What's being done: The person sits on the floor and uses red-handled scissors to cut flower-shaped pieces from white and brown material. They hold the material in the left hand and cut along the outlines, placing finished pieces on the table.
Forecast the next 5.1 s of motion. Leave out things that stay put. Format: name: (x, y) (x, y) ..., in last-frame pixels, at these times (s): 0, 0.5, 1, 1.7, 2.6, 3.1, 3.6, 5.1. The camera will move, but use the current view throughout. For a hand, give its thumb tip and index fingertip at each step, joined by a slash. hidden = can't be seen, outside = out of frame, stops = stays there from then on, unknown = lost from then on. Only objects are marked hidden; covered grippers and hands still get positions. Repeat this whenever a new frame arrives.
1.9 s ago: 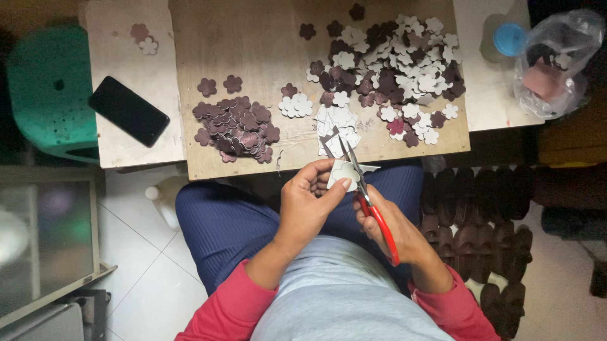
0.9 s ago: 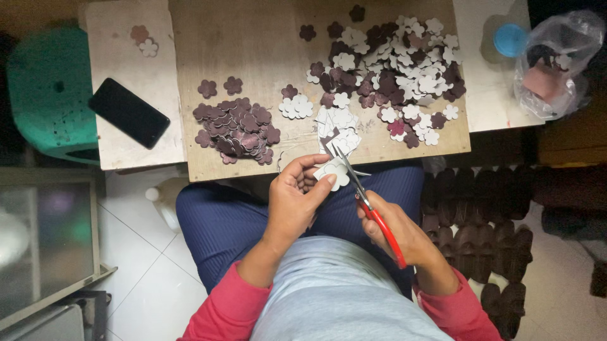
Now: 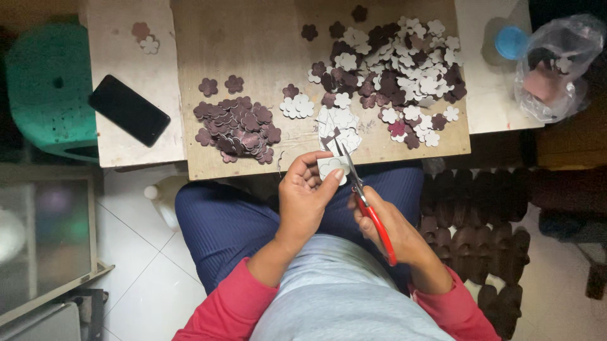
white flower cutout: (333, 170) (333, 171) (330, 168) (329, 162) (335, 165) (332, 167) (344, 172) (345, 177)
left hand: (339, 174)/(330, 154) (339, 175)/(329, 153) (331, 172)/(320, 149) (325, 166)/(313, 145) (334, 172)/(327, 152) (328, 169)/(323, 154) (342, 179)/(334, 160) (346, 180)/(343, 163)
right hand: (359, 221)/(352, 205) (364, 223)/(353, 208) (358, 222)/(357, 211) (358, 222)/(361, 216) (357, 222)/(355, 213) (356, 225)/(355, 215) (366, 221)/(342, 198) (367, 223)/(347, 189)

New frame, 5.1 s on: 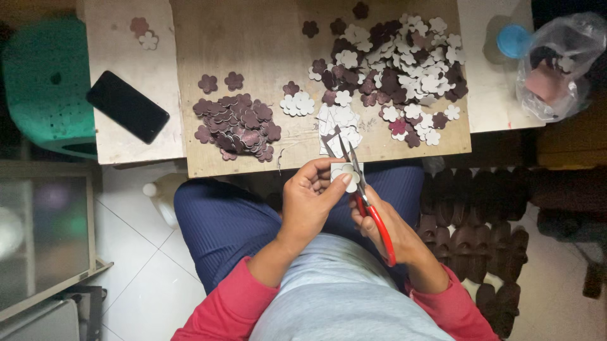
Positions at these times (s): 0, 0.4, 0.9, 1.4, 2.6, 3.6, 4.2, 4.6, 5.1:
white flower cutout: (345, 175) (342, 175) (337, 174) (330, 171) (331, 167) stops
left hand: (346, 178)/(343, 162) (343, 176)/(339, 159) (336, 174)/(332, 156) (331, 169)/(325, 153) (336, 173)/(327, 152) (335, 170)/(326, 149) (332, 171)/(316, 144) (327, 169)/(311, 141) (326, 167)/(311, 141)
right hand: (367, 222)/(347, 188) (365, 220)/(354, 207) (361, 221)/(356, 212) (361, 223)/(360, 218) (358, 219)/(350, 205) (357, 220)/(348, 204) (353, 222)/(357, 212) (353, 222)/(362, 215) (353, 224)/(351, 213)

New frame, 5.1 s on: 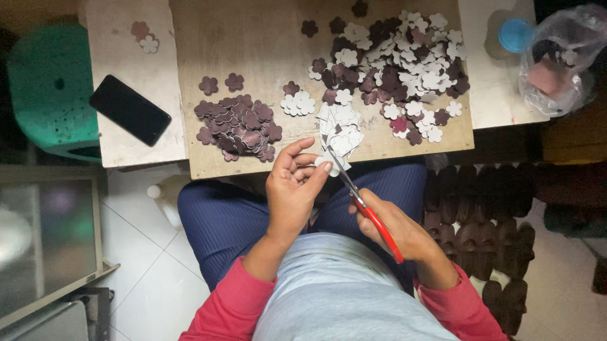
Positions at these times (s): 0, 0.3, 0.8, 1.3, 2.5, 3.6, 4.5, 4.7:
white flower cutout: (328, 164) (332, 165) (342, 168) (342, 170) (344, 174) (336, 173) (330, 163) (336, 168)
left hand: (328, 166)/(312, 140) (331, 169)/(321, 146) (343, 174)/(335, 166) (344, 175)/(337, 168) (345, 176)/(339, 159) (335, 173)/(327, 155) (337, 167)/(327, 149) (343, 173)/(334, 154)
right hand: (356, 222)/(354, 211) (356, 219)/(351, 208) (363, 216)/(342, 193) (356, 215)/(351, 202) (365, 215)/(348, 197) (362, 218)/(357, 213) (358, 217)/(356, 211) (358, 215)/(350, 195)

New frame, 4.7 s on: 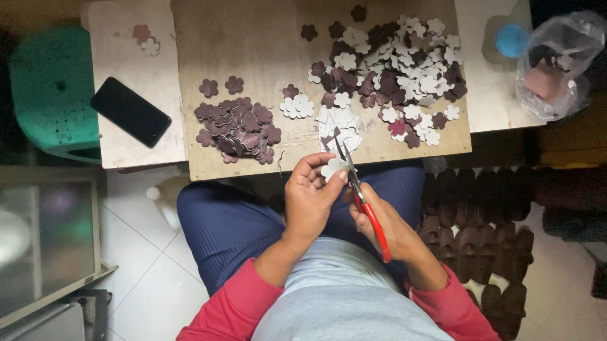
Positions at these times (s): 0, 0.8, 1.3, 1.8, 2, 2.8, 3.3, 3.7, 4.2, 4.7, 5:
white flower cutout: (335, 170) (331, 169) (329, 165) (325, 164) (324, 163) (323, 163) (330, 167) (340, 171) (332, 170) stops
left hand: (341, 175)/(332, 156) (337, 175)/(327, 154) (330, 171)/(321, 151) (324, 169)/(315, 150) (322, 168)/(313, 149) (318, 165)/(308, 147) (326, 172)/(320, 154) (338, 179)/(333, 165) (328, 171)/(326, 160) (327, 170)/(325, 152) (328, 171)/(318, 144)
right hand: (355, 217)/(348, 197) (357, 219)/(354, 208) (356, 220)/(355, 211) (356, 221)/(361, 214) (355, 222)/(364, 216) (357, 224)/(364, 221) (359, 218)/(350, 212) stops

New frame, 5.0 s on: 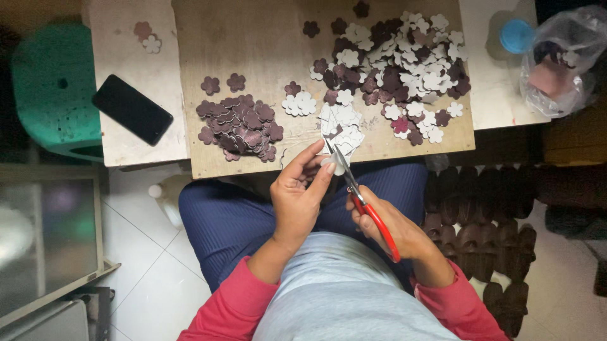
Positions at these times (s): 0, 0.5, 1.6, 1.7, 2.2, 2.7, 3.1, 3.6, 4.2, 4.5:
white flower cutout: (335, 164) (334, 165) (346, 170) (347, 170) (346, 169) (344, 171) (346, 175) (344, 175) (339, 175) (335, 174)
left hand: (331, 168)/(321, 141) (331, 167)/(323, 141) (350, 178)/(339, 167) (350, 178)/(339, 166) (349, 179)/(339, 165) (345, 173)/(337, 160) (348, 178)/(341, 164) (344, 178)/(340, 162) (338, 176)/(337, 160) (334, 173)/(333, 158)
right hand: (359, 220)/(350, 207) (357, 220)/(354, 209) (361, 215)/(345, 189) (361, 215)/(346, 185) (360, 215)/(350, 189) (358, 217)/(351, 197) (363, 217)/(349, 192) (362, 217)/(355, 201) (360, 218)/(360, 211) (361, 216)/(362, 212)

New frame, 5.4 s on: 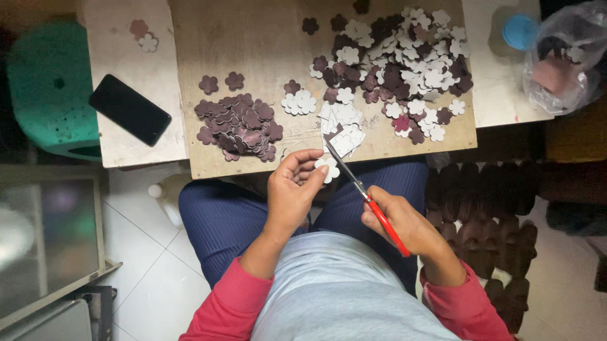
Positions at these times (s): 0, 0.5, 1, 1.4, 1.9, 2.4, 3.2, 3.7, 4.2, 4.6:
red-handled scissors: (369, 200) (378, 188) (389, 184) (386, 178) (379, 181) (382, 194) (379, 181) (380, 185) (385, 184) (387, 194)
white flower cutout: (327, 168) (321, 150) (305, 101) (299, 95) stops
left hand: (325, 170)/(321, 154) (319, 161)/(311, 139) (303, 109)/(285, 85) (348, 147)/(334, 119) (353, 132)/(342, 109) (348, 85)/(319, 47) (299, 76)/(286, 65) (285, 64)/(279, 53) (390, 45)/(387, 46) (349, 129)/(343, 118)
right hand: (359, 214)/(375, 213) (371, 198)/(373, 206) (384, 196)/(379, 202) (375, 189)/(380, 185) (370, 191)/(371, 193) (374, 201)/(374, 205) (371, 189)/(372, 195) (370, 195)/(373, 200) (374, 189)/(372, 191) (371, 202)/(377, 199)

